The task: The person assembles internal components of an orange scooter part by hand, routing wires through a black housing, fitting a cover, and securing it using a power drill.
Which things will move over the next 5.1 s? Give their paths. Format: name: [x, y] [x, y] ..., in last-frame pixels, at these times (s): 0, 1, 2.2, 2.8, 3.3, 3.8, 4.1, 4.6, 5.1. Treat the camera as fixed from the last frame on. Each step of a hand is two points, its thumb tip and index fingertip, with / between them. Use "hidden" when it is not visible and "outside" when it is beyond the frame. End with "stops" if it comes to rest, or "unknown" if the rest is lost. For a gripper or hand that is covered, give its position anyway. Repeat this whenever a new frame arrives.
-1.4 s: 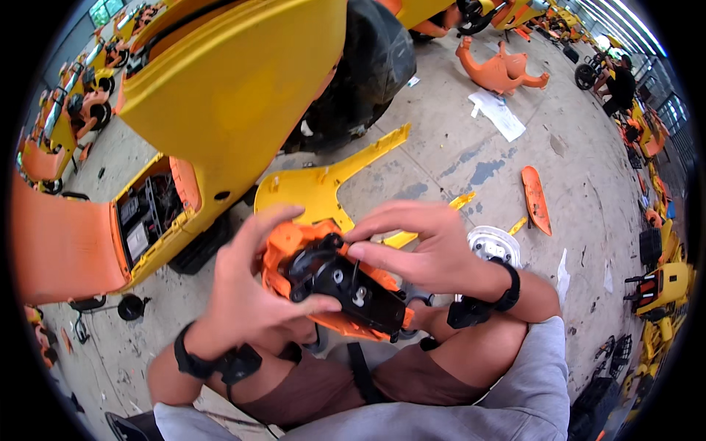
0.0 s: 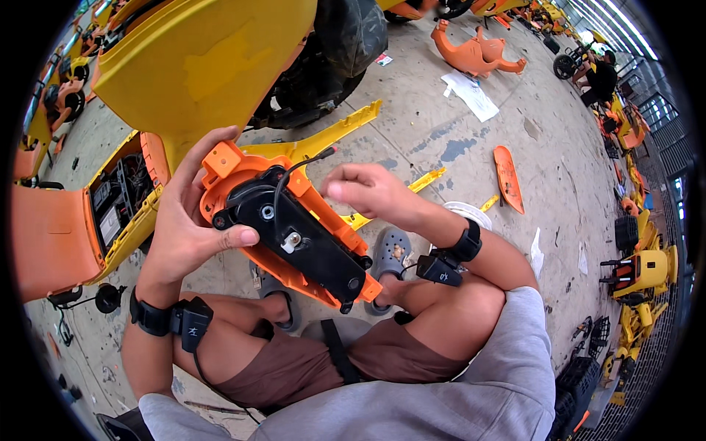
orange scooter housing with black wired light unit: [289, 229] [289, 191] [316, 200] [310, 207] [309, 201] [304, 198] [288, 198] [279, 175] [246, 191]
left hand: [259, 237]/[228, 132] [323, 243]/[265, 137] [313, 244]/[299, 138] [286, 212]/[283, 162] [295, 202]/[265, 122] [328, 211]/[285, 129] [309, 203]/[275, 130] [277, 130]/[241, 108] [232, 153]/[217, 134]
right hand: [327, 198]/[327, 202] [304, 249]/[310, 143] [321, 233]/[313, 153] [309, 209]/[298, 162] [307, 189]/[300, 164] [303, 182]/[295, 163] [300, 181]/[295, 157] [397, 144]/[387, 136] [375, 117]/[366, 112]

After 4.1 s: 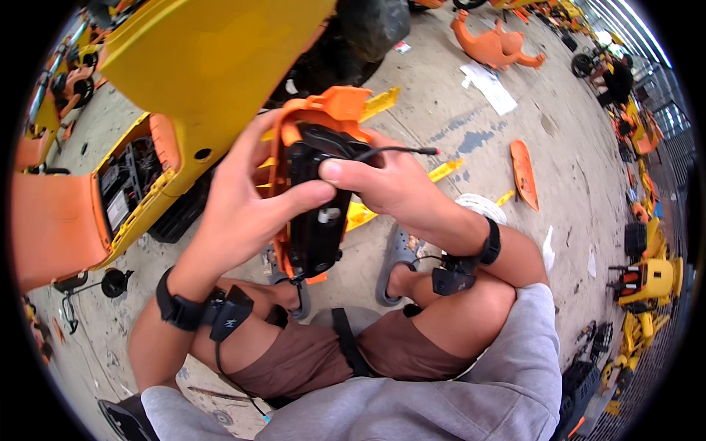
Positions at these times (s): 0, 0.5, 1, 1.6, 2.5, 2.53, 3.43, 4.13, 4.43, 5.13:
orange scooter housing with black wired light unit: [316, 185] [305, 159] [268, 175] [308, 207] [324, 216] [324, 216] [332, 226] stops
left hand: [339, 192]/[304, 112] [308, 111]/[265, 87] [255, 133]/[238, 114] [307, 172]/[280, 136] [340, 197]/[305, 141] [340, 197]/[305, 142] [326, 196]/[302, 146] [323, 193]/[297, 145] [326, 195]/[300, 145] [328, 198]/[301, 148]
right hand: [331, 167]/[323, 142] [425, 135]/[414, 126] [406, 106]/[395, 100] [372, 144]/[363, 122] [326, 186]/[325, 167] [327, 188]/[325, 169] [313, 188]/[322, 171] [317, 184]/[323, 167] [322, 186]/[324, 169] [321, 187]/[326, 173]

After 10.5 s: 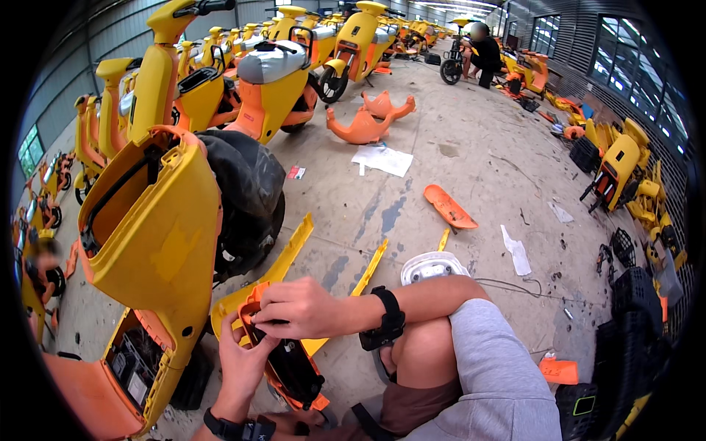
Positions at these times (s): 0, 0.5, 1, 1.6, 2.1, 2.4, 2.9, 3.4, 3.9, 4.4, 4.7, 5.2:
orange scooter housing with black wired light unit: [284, 351] [281, 348] [278, 351] [277, 352] [281, 350] [261, 334] [262, 334] [265, 341] [262, 353] [264, 350] [263, 347] [259, 347]
left hand: [274, 333]/[245, 310] [286, 331]/[252, 309] [285, 329]/[252, 309] [279, 331]/[246, 313] [277, 331]/[245, 312] [247, 319]/[221, 304] [247, 324]/[221, 306] [244, 330]/[223, 306] [209, 330]/[236, 311] [203, 319]/[245, 307] [222, 314]/[238, 305] [232, 318]/[228, 301]
right hand: [265, 326]/[263, 319] [273, 318]/[268, 313] [269, 319]/[265, 314] [263, 322]/[260, 316] [266, 323]/[258, 316] [277, 286]/[273, 277] [273, 302]/[260, 287] [267, 306]/[252, 283] [260, 320]/[235, 288] [262, 296]/[232, 277] [267, 297]/[242, 277] [269, 341]/[239, 302]

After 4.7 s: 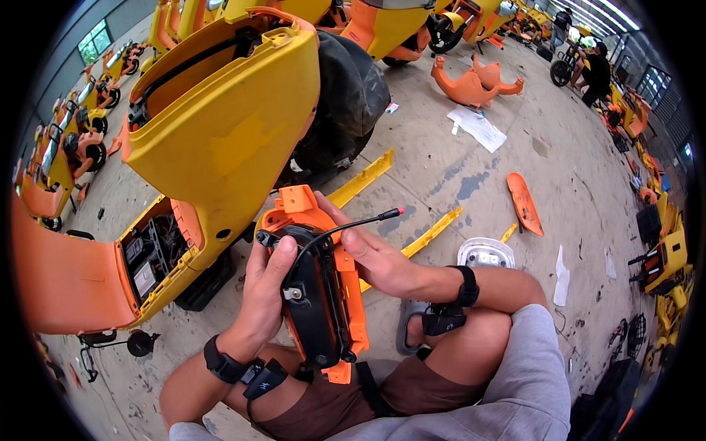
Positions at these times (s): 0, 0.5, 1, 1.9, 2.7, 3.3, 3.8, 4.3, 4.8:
orange scooter housing with black wired light unit: [313, 287] [310, 286] [307, 280] [317, 299] [298, 297] [304, 295] [307, 290] [318, 290] [326, 289]
left hand: [278, 235]/[297, 227] [291, 244]/[289, 219] [294, 248]/[279, 222] [303, 311]/[300, 226] [274, 322]/[249, 245] [296, 324]/[263, 238] [310, 321]/[274, 233] [302, 306]/[291, 245] [311, 308]/[292, 255]
right hand: [347, 231]/[315, 195] [328, 285]/[303, 224] [327, 255]/[322, 206] [324, 267]/[307, 226] [320, 345]/[305, 228] [321, 324]/[302, 227] [316, 320]/[304, 231] [327, 315]/[303, 237] [342, 312]/[310, 242]

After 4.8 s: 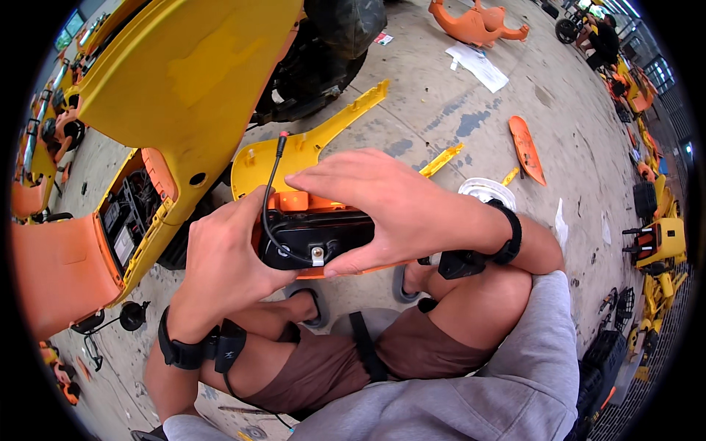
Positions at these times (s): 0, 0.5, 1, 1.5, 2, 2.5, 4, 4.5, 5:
orange scooter housing with black wired light unit: [316, 234] [311, 209] [256, 182] [285, 196] [308, 201] [358, 196] [300, 193] [339, 231] [342, 242]
left hand: [298, 258]/[273, 193] [269, 257]/[239, 199] [235, 237]/[213, 185] [250, 252]/[213, 180] [265, 258]/[232, 189] [311, 265]/[263, 192] [293, 225]/[246, 161] [313, 261]/[285, 210] [317, 266]/[290, 226]
right hand: [336, 263]/[293, 172] [502, 92]/[487, 86] [489, 253]/[486, 250] [453, 223]/[454, 217] [456, 219]/[457, 221] [487, 175]/[483, 172] [322, 197]/[302, 196] [310, 198]/[297, 189] [316, 235]/[306, 219]

